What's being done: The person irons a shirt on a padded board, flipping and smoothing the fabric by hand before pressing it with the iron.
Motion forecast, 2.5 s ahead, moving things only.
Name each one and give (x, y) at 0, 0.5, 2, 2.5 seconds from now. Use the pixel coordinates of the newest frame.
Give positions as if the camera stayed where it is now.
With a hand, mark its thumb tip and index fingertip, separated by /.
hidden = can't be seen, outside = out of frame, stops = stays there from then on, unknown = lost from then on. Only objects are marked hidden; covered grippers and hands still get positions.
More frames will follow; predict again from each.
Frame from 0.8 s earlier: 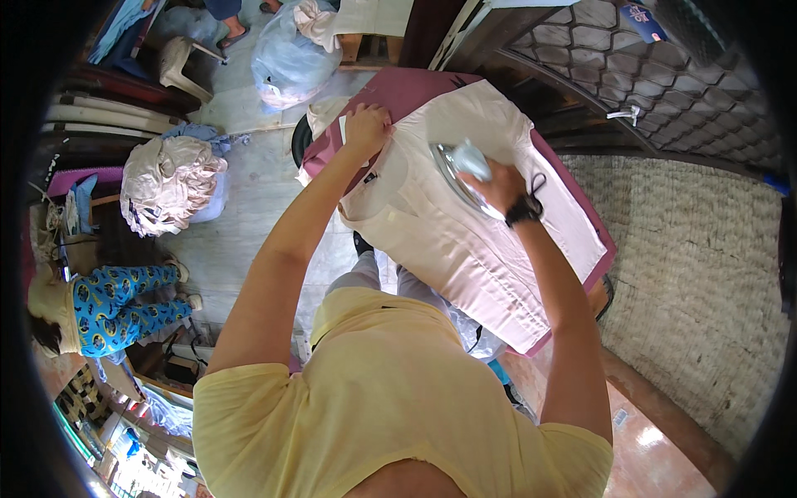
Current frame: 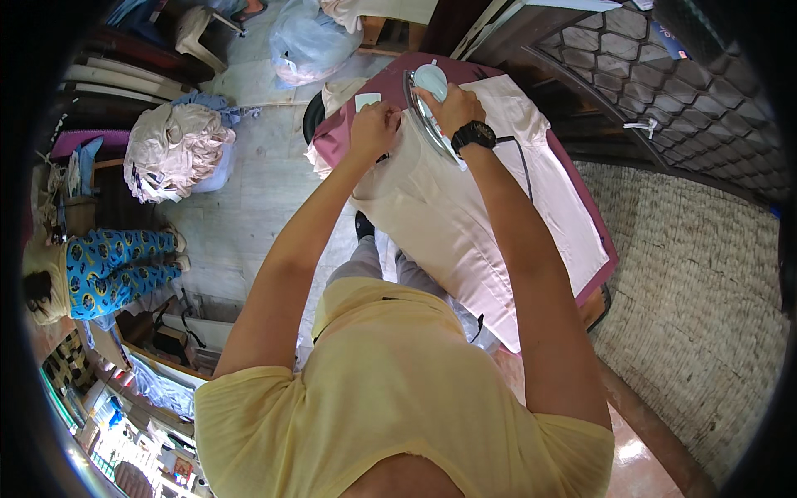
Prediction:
light blue and silver iron: (432, 110) (461, 161) (533, 218) (570, 295)
pale pink shirt: (463, 209) (464, 211) (472, 210) (480, 209)
left hand: (396, 114)/(394, 113) (398, 111)/(398, 109) (406, 170)/(400, 171) (415, 109)/(408, 91)
right hand: (417, 94)/(449, 101) (456, 163)/(472, 148) (527, 207)/(538, 211) (569, 294)/(580, 290)

